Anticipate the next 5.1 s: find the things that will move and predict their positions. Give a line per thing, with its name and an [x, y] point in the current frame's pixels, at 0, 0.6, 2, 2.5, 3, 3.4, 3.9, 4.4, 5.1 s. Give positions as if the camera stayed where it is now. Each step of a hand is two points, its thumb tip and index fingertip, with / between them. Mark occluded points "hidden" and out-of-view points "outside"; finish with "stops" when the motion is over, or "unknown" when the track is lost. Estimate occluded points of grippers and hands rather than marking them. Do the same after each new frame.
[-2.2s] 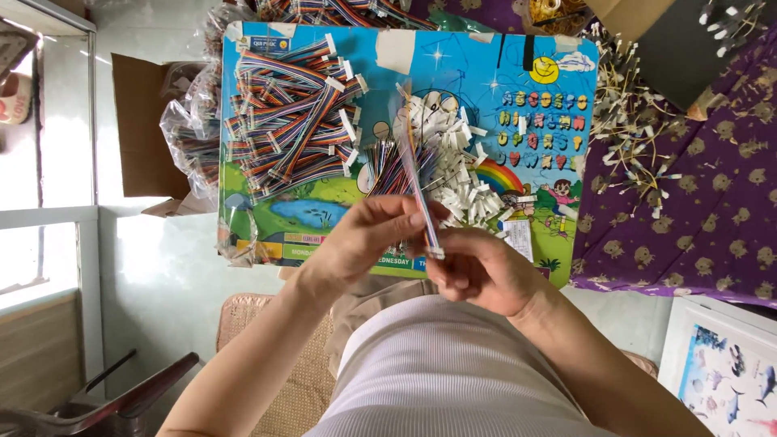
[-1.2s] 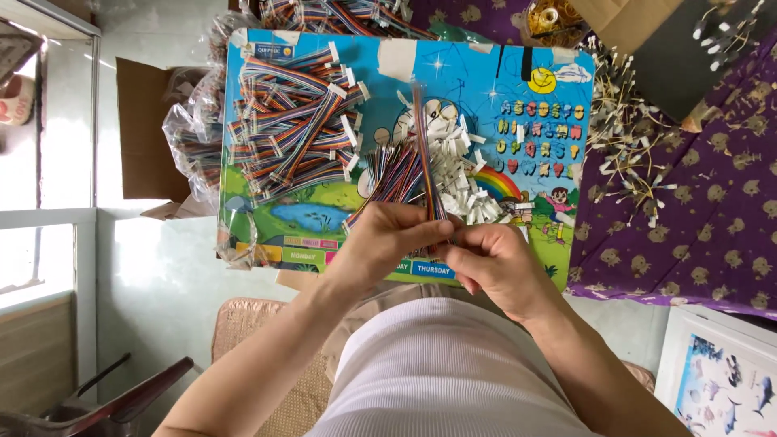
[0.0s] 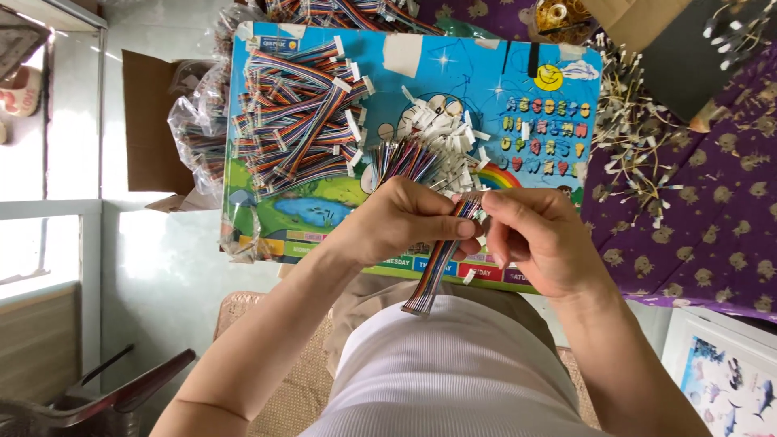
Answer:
multicolored ribbon cable: [442, 252] [437, 252] [415, 246] [414, 254] [400, 254] [395, 253] stops
white plastic connector housing: hidden hidden [468, 221] [464, 228] [460, 232] [462, 236] [459, 238] [458, 242] [465, 245]
left hand: [469, 230]/[470, 239] [466, 230]/[465, 239] [459, 237]/[459, 243] [458, 243]/[459, 248] [447, 247]/[450, 249] [444, 250]/[443, 249] [441, 251]/[439, 251] [442, 255]/[440, 256] [446, 256]/[445, 256]
right hand: [492, 201]/[473, 223] [483, 200]/[466, 233] [476, 224]/[455, 198] [466, 232]/[450, 211] [469, 235]/[459, 228] [473, 238]/[460, 230] [467, 241]/[456, 227] [467, 247]/[455, 232] [477, 246]/[464, 236]

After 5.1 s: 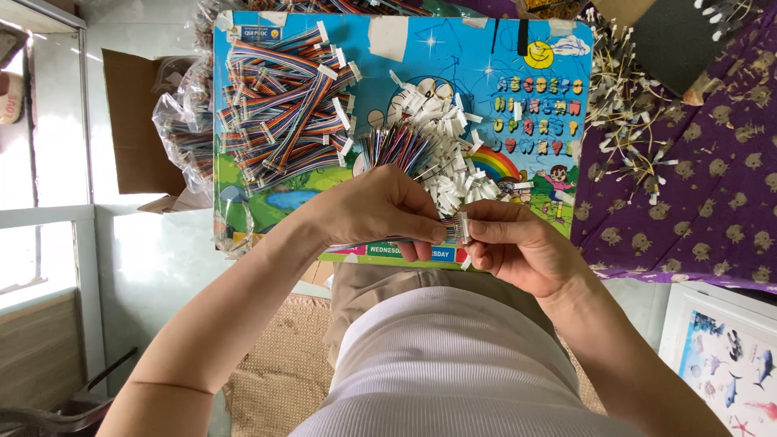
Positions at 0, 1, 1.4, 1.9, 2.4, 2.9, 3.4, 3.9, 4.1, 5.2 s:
multicolored ribbon cable: [391, 239] [389, 230] [393, 234] [390, 246] [383, 224] [377, 220] [379, 213] hidden hidden [315, 155]
white plastic connector housing: [464, 228] [459, 222] [462, 219] [466, 224] [462, 217] [458, 221] [456, 210] hidden hidden [332, 109]
left hand: [444, 240]/[443, 240] [445, 222]/[446, 235] [437, 216]/[443, 225] [436, 215]/[431, 230] [443, 209]/[442, 229] [443, 215]/[439, 235] [439, 213]/[431, 219] [342, 112]/[339, 79] [359, 134]/[356, 101] [369, 215]/[365, 216]
right hand: [476, 229]/[462, 219] [459, 224]/[458, 216] [461, 220]/[458, 212] [475, 224]/[463, 219] [459, 223]/[457, 213] [450, 223]/[452, 220] [453, 213]/[452, 204] [485, 203]/[512, 157] [465, 199]/[489, 158] [454, 180]/[463, 184]

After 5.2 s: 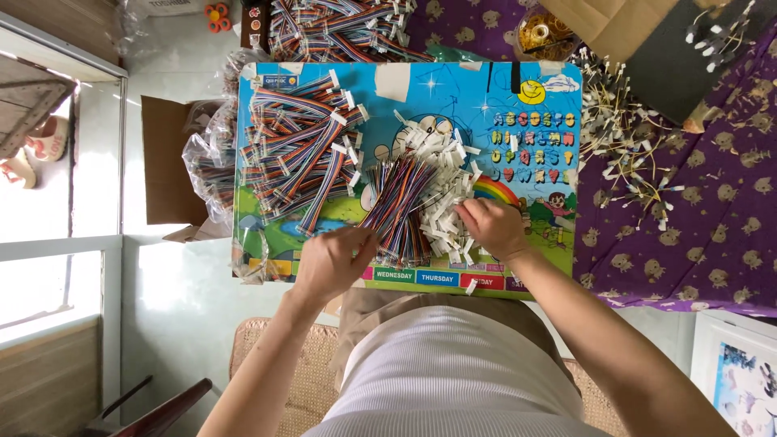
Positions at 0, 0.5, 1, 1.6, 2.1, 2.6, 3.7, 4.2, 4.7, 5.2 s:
multicolored ribbon cable: hidden hidden [422, 215] [444, 189] [423, 204] [438, 243] [416, 258] [408, 258] [397, 258] [398, 254]
white plastic connector housing: hidden hidden hidden hidden hidden hidden [464, 230] [468, 248] [463, 238] [465, 238]
handful of white connector housings: [467, 216] [489, 210] [457, 241] hidden hidden hidden [499, 233] [494, 237] [496, 234] [498, 231]
left hand: [376, 242]/[372, 243] [363, 170]/[364, 167] [431, 211]/[437, 198] [458, 238]/[457, 251] [424, 155]/[433, 167] [479, 217]/[470, 233] [457, 247]/[460, 249] [460, 263]/[461, 266] [453, 255]/[451, 257] [453, 253]/[450, 254]
right hand: [457, 209]/[466, 212] [492, 184]/[482, 203] [440, 206]/[432, 237] [449, 253]/[451, 262] [445, 282]/[460, 294] [476, 191]/[464, 196] [483, 216]/[470, 203] [466, 241]/[452, 233] [470, 241]/[454, 227] [473, 237]/[459, 228]

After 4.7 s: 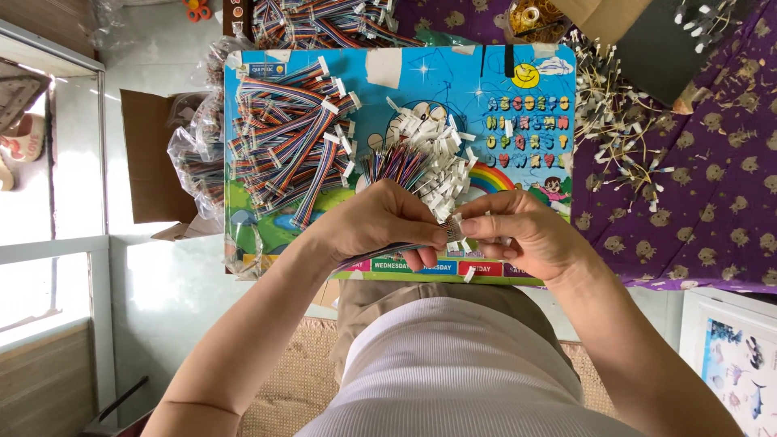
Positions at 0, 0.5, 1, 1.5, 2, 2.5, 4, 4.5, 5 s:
multicolored ribbon cable: [391, 249] [392, 244] [393, 244] [390, 246] [395, 233] [392, 228] [387, 243] [387, 214] [378, 210]
white plastic connector housing: [458, 226] [460, 226] [460, 226] [461, 228] [455, 227] [452, 220] [454, 226] [461, 210] [462, 207]
handful of white connector housings: [490, 221] [493, 218] [491, 217] [492, 218] [494, 219] [491, 215] [488, 216] [495, 205] [495, 205]
left hand: [448, 243]/[446, 246] [448, 242]/[445, 242] [448, 240]/[447, 244] [449, 240]/[449, 246] [444, 235]/[445, 241] [448, 220]/[445, 238] [432, 209]/[432, 226] [435, 207]/[441, 201] [449, 201]/[443, 198]
right hand: [465, 229]/[448, 215] [468, 225]/[453, 216] [466, 224]/[452, 216] [468, 226]/[451, 219] [458, 231]/[453, 223] [452, 218]/[449, 211] [459, 226]/[448, 216] [468, 212]/[458, 202] [468, 210]/[459, 201]

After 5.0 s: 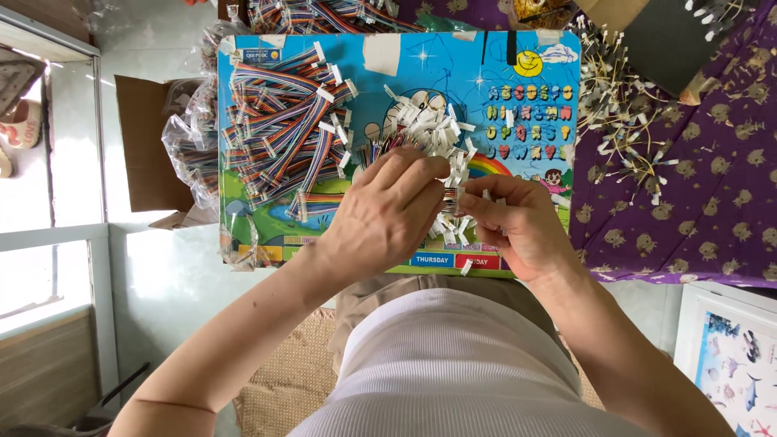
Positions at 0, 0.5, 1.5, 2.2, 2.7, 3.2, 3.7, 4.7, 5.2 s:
multicolored ribbon cable: [373, 203] [381, 201] [384, 209] [374, 208] [354, 187] hidden hidden hidden hidden
multicolored ribbon cable: hidden hidden hidden hidden hidden hidden [394, 197] [503, 151] [439, 163]
handful of white connector housings: [493, 198] [487, 204] [484, 211] [483, 207] [480, 215] [478, 222] hidden hidden hidden
left hand: [445, 194]/[439, 191] [432, 197]/[424, 196] [429, 203]/[427, 214] [431, 200]/[430, 216] [404, 184]/[405, 196] [375, 230]/[368, 234] [391, 223]/[373, 232] [408, 179]/[435, 192] [465, 185]/[467, 200]
right hand: [465, 203]/[457, 194] [457, 207]/[453, 196] [451, 214]/[448, 204] [453, 207]/[451, 197] [448, 197]/[439, 193] [459, 192]/[445, 199] [406, 234]/[405, 244] [497, 217]/[497, 232] [458, 253]/[466, 267]

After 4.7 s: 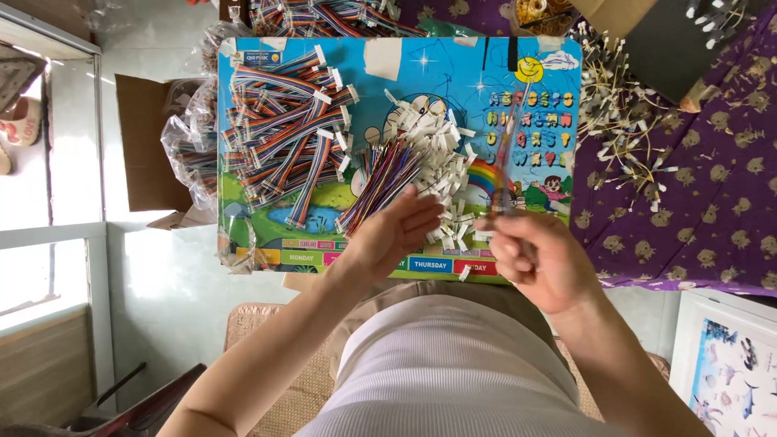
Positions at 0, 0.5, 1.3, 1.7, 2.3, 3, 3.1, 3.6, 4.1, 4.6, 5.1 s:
multicolored ribbon cable: [504, 158] [440, 169] [441, 250] [442, 249] [442, 248] [438, 247] [435, 247] [436, 249] [434, 252] [431, 253] [429, 256]
left hand: [409, 184]/[436, 197] [466, 192]/[468, 206] [470, 228]/[464, 241] [479, 229]/[476, 240] [477, 228]/[470, 241] [469, 223]/[464, 234] [466, 225]/[463, 233] [477, 223]/[474, 233] [470, 227]/[465, 236] [467, 224]/[454, 237] [467, 225]/[460, 234]
right hand: [497, 223]/[498, 239] [458, 259]/[466, 273] [484, 196]/[469, 198] [474, 189]/[466, 195] [482, 185]/[465, 195] [479, 184]/[475, 205] [480, 188]/[473, 205] [481, 195]/[472, 201] [475, 198]/[461, 202] [474, 189]/[461, 204] [468, 194]/[455, 200]

